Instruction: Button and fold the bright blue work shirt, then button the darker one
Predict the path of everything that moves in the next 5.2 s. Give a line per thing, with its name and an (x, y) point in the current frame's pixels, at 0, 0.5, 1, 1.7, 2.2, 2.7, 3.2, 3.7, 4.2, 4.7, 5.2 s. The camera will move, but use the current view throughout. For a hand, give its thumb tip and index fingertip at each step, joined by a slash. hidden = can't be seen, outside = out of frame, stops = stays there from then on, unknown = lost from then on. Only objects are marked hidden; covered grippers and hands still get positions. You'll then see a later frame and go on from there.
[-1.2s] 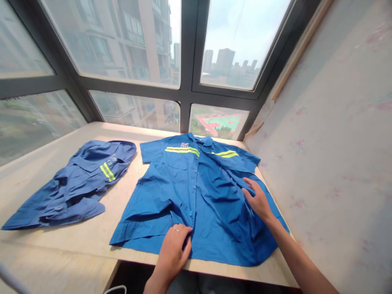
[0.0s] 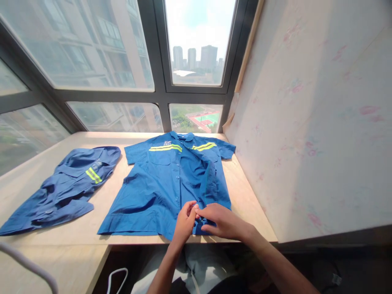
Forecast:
left hand: (197, 204)/(197, 204) (200, 210)/(199, 204) (198, 207)/(186, 195) (176, 208)/(180, 209) (179, 211)/(178, 205) (199, 179)/(194, 175) (180, 183)/(178, 176) (198, 175)/(199, 169) (194, 173)/(192, 168) (194, 177)/(189, 173) (191, 183)/(187, 176)
right hand: (204, 226)/(198, 218) (211, 202)/(215, 190) (196, 195)/(195, 190) (212, 196)/(211, 190) (214, 200)/(211, 194) (215, 200)/(211, 195) (215, 200)/(212, 196) (216, 210)/(212, 200) (221, 218)/(216, 205) (222, 225)/(218, 208) (221, 224)/(217, 208)

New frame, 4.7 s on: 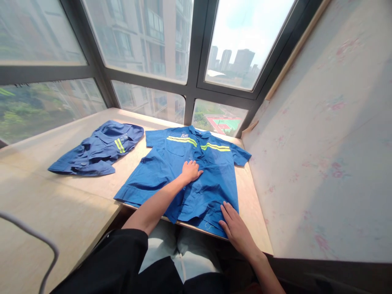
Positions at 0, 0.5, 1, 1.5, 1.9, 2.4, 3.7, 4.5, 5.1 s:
left hand: (203, 171)/(199, 166) (199, 175)/(196, 168) (191, 198)/(185, 185) (191, 188)/(191, 181) (181, 186)/(183, 188) (180, 187)/(179, 188) (174, 211)/(173, 202) (176, 201)/(177, 199) (176, 199)/(173, 197)
right hand: (220, 221)/(219, 206) (219, 220)/(218, 205) (221, 218)/(220, 203) (224, 210)/(224, 198) (225, 201)/(224, 194) (186, 209)/(184, 192) (186, 194)/(186, 196) (182, 195)/(181, 197) (181, 203)/(176, 198)

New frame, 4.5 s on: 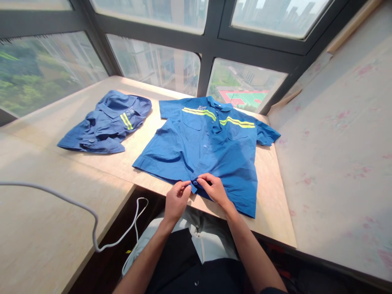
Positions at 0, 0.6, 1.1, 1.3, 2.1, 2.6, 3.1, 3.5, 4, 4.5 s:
right hand: (198, 179)/(196, 181) (196, 187)/(191, 182) (198, 184)/(198, 184) (198, 183)/(198, 183) (199, 182)/(194, 179) (200, 182)/(195, 174) (199, 183)/(195, 178) (198, 184)/(196, 180) (197, 185)/(194, 183) (199, 182)/(194, 179)

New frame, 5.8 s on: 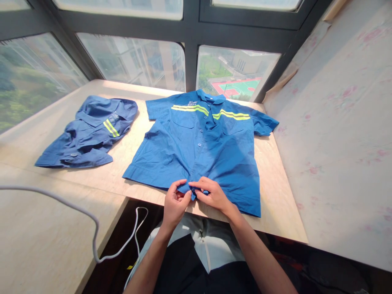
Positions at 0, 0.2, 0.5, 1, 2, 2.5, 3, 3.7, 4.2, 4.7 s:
right hand: (197, 190)/(188, 185) (196, 191)/(189, 186) (196, 190)/(191, 186) (195, 190)/(191, 188) (198, 185)/(191, 184) (197, 185)/(191, 184) (196, 187)/(190, 184) (199, 185)/(196, 186) (200, 186)/(198, 185) (198, 187)/(194, 186)

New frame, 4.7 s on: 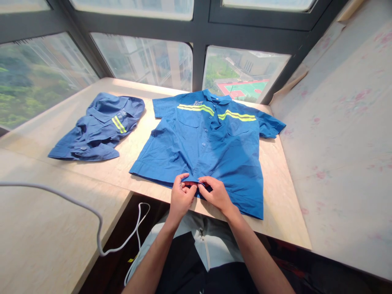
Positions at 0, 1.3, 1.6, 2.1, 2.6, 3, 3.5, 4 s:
left hand: (197, 184)/(188, 176) (197, 184)/(189, 175) (198, 183)/(189, 175) (198, 183)/(188, 175) (197, 184)/(189, 176) (197, 184)/(190, 176) (197, 185)/(191, 177) (185, 182)/(182, 178)

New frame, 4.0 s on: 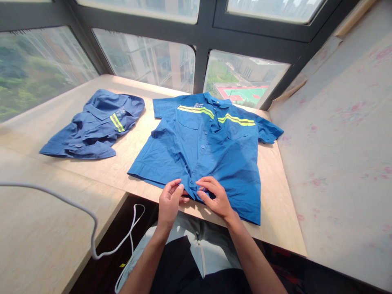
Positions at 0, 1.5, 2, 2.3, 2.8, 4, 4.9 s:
left hand: (183, 184)/(180, 180) (117, 169)/(121, 172) (126, 176)/(120, 167) (136, 173)/(125, 163) (196, 201)/(190, 181) (205, 167)/(207, 163) (202, 166)/(206, 165)
right hand: (199, 193)/(195, 185) (231, 192)/(233, 181) (234, 198)/(236, 185) (235, 198)/(236, 185) (227, 187)/(226, 175) (214, 173)/(206, 168) (219, 136)/(212, 129)

